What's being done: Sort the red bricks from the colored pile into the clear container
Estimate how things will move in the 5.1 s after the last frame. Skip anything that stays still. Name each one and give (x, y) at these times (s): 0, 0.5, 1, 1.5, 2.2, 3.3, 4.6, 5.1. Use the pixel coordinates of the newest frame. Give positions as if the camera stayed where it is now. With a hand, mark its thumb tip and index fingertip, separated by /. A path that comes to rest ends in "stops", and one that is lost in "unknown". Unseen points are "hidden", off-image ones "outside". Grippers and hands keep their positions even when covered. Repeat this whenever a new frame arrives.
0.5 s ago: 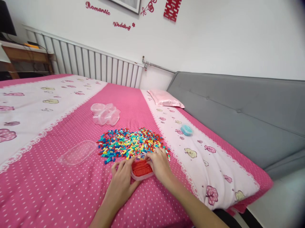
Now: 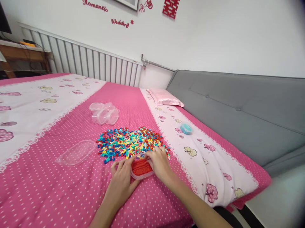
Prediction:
right hand: (148, 158)/(144, 160) (146, 160)/(146, 164) (145, 158)/(146, 163) (146, 158)/(147, 164) (147, 158)/(147, 164) (145, 157)/(143, 162) (157, 136)/(158, 134) (158, 133)/(159, 132)

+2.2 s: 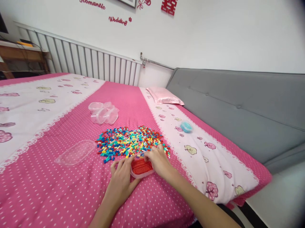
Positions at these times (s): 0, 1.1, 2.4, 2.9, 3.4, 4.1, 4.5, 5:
clear oval container: (142, 165) (142, 165) (141, 163) (140, 162) (143, 166) (138, 169) stops
small red brick: hidden hidden hidden (161, 134) (149, 147) hidden hidden hidden
right hand: (147, 158)/(146, 163) (145, 156)/(142, 161) (156, 135)/(158, 132) (158, 132)/(159, 131) (151, 148)/(149, 147) (139, 160)/(136, 162) stops

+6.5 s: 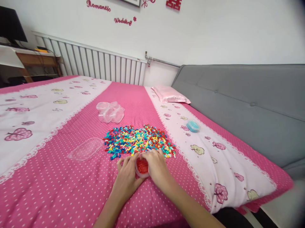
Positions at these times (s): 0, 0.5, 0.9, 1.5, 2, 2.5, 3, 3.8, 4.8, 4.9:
right hand: (144, 160)/(139, 161) (168, 147)/(163, 147) (171, 151)/(165, 151) (161, 161)/(156, 163) (174, 138)/(169, 135) unknown

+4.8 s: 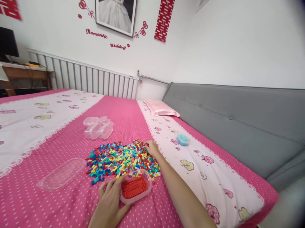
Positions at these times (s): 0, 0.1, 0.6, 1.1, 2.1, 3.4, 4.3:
clear oval container: (135, 186) (136, 186) (135, 188) (135, 188) (141, 189) stops
small red brick: (146, 145) (145, 145) (146, 147) (137, 174) (135, 177) hidden hidden
left hand: (129, 196)/(127, 178) (129, 197)/(128, 179) (129, 198)/(128, 179) (131, 200)/(125, 177) (129, 180)/(132, 181) (129, 175)/(131, 183) (126, 177)/(131, 183)
right hand: (143, 145)/(145, 142) (143, 145)/(145, 142) (143, 146)/(144, 145) (141, 176)/(138, 175) (139, 178)/(136, 179) (142, 175)/(137, 176) (139, 177)/(135, 178)

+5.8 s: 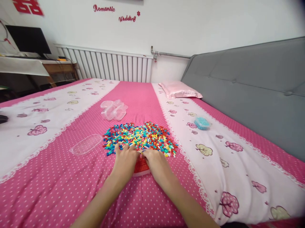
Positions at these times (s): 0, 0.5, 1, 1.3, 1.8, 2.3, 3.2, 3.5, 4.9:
left hand: (134, 157)/(139, 162) (133, 157)/(138, 162) (133, 156)/(137, 162) (133, 156)/(137, 162) (132, 156)/(138, 162) (132, 156)/(137, 161) (134, 159)/(140, 163) (135, 159)/(140, 162) (113, 156)/(117, 153)
right hand: (146, 155)/(142, 160) (144, 155)/(142, 159) (144, 154)/(142, 157) (143, 154)/(142, 157) (143, 155)/(142, 158) (145, 154)/(143, 157) (149, 151)/(146, 158) (147, 154)/(145, 160) (151, 150)/(147, 147)

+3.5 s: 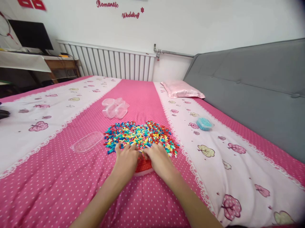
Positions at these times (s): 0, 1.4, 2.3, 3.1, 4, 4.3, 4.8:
small red brick: hidden hidden hidden (106, 132) (115, 131) (143, 146) (149, 151)
left hand: (136, 157)/(141, 161) (114, 154)/(118, 151) (101, 134)/(102, 133) (107, 137)/(106, 133) (116, 132)/(117, 133) (143, 148)/(145, 145) (148, 150)/(147, 151)
right hand: (148, 153)/(146, 159) (152, 149)/(149, 146) (156, 153)/(154, 149) (156, 154)/(153, 151) (158, 150)/(155, 149) (155, 150)/(151, 148) (149, 152)/(148, 152)

